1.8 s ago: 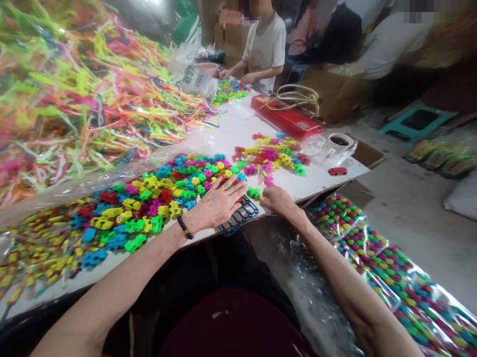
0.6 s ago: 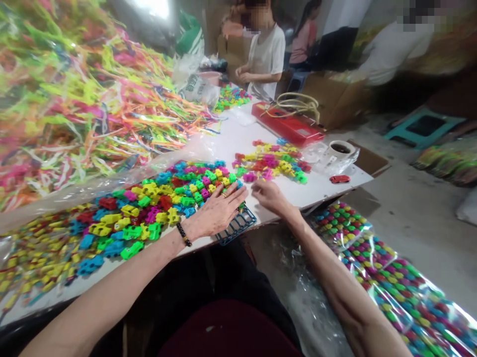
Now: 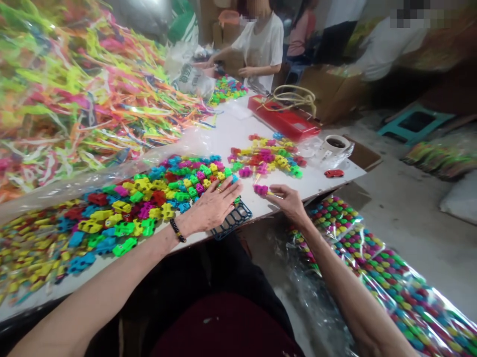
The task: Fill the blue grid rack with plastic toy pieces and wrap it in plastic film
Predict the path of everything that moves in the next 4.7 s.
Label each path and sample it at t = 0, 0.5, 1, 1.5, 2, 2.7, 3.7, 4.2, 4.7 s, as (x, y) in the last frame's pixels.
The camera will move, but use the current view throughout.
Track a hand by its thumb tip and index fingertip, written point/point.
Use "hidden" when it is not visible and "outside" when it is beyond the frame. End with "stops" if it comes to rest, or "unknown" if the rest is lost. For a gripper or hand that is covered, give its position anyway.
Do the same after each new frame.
magenta plastic toy car piece: (261, 189) (257, 185) (246, 193) (241, 184) stops
magenta plastic toy car piece: (245, 173) (245, 173) (245, 173) (245, 173) (239, 216) (221, 222) (218, 221) hidden hidden
magenta plastic toy car piece: hidden hidden hidden hidden hidden hidden hidden (273, 191) (232, 213)
left hand: (234, 205)/(243, 188) (234, 204)/(244, 187) (233, 205)/(244, 186) (234, 196)/(241, 178) (211, 217)/(223, 196) (218, 223)/(227, 199) (213, 217)/(221, 194) (221, 222)/(230, 203) (220, 223)/(229, 203)
right hand: (266, 194)/(270, 188) (248, 197)/(251, 196) (241, 203)/(239, 200) (257, 178)/(265, 182) (223, 230)/(227, 225) (218, 232)/(223, 235) (257, 175)/(265, 176) (263, 204)/(271, 206) (226, 223)/(227, 217)

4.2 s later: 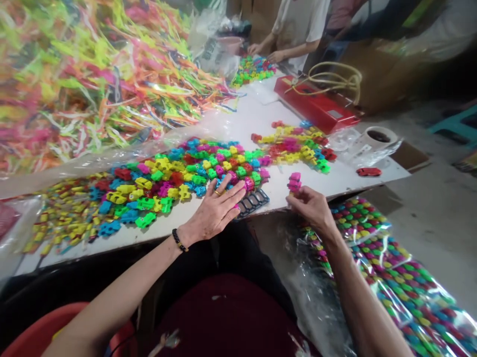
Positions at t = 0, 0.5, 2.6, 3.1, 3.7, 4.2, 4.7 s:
magenta plastic toy car piece: (295, 182) (248, 201) hidden hidden hidden hidden (238, 195)
green plastic toy car piece: hidden hidden hidden (274, 178) (269, 186) (250, 191) (247, 190)
left hand: (238, 209)/(248, 190) (236, 209)/(246, 190) (240, 195)/(246, 176) (241, 195)/(248, 178) (244, 195)/(251, 180) (243, 194)/(252, 178) (231, 172)/(239, 152)
right hand: (282, 195)/(289, 198) (241, 210)/(242, 204) (253, 144)/(253, 143) (282, 184)/(287, 188) (257, 201)/(259, 200) (244, 200)/(246, 203) (275, 165)/(270, 162)

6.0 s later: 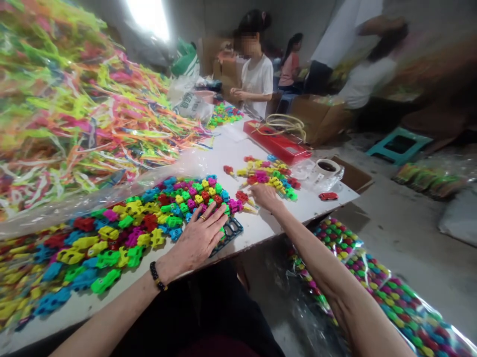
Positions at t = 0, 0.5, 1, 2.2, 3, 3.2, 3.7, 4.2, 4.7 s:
yellow plastic toy car piece: hidden (264, 194) (248, 222) (228, 230) stops
magenta plastic toy car piece: (240, 205) (240, 205) (240, 205) (240, 209) (249, 215) (249, 222) (236, 223) stops
left hand: (222, 231)/(230, 217) (215, 213)/(221, 197) (223, 231)/(232, 218) (226, 235)/(237, 218) (226, 235)/(236, 216) (225, 235)/(235, 215) (228, 232)/(236, 213) (215, 214)/(221, 194) (233, 227)/(242, 211)
right hand: (256, 192)/(249, 189) (270, 203)/(273, 206) (237, 236)/(238, 232) (245, 214)/(241, 215) (246, 226)/(252, 228) (238, 230)/(241, 227) (236, 232)/(235, 231) (286, 194)/(284, 190) (277, 196)/(276, 195)

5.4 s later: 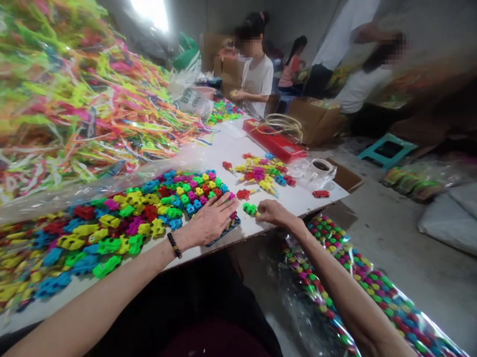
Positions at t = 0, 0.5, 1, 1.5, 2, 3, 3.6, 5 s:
blue plastic toy car piece: (280, 180) (280, 180) (280, 180) (278, 179) (267, 190) (249, 209) (234, 208) (232, 223)
left hand: (230, 217)/(239, 203) (221, 199)/(225, 181) (192, 198)/(194, 181) (192, 203)/(200, 192) (232, 218)/(237, 201) (226, 221)/(236, 203) (220, 219)/(235, 202) (199, 244)/(197, 230)
right hand: (260, 217)/(262, 214) (258, 217)/(262, 215) (274, 191)/(275, 195) (279, 182)/(278, 178) (268, 194)/(265, 195) (240, 219)/(245, 218) (235, 217)/(237, 217) (243, 220)/(234, 209)

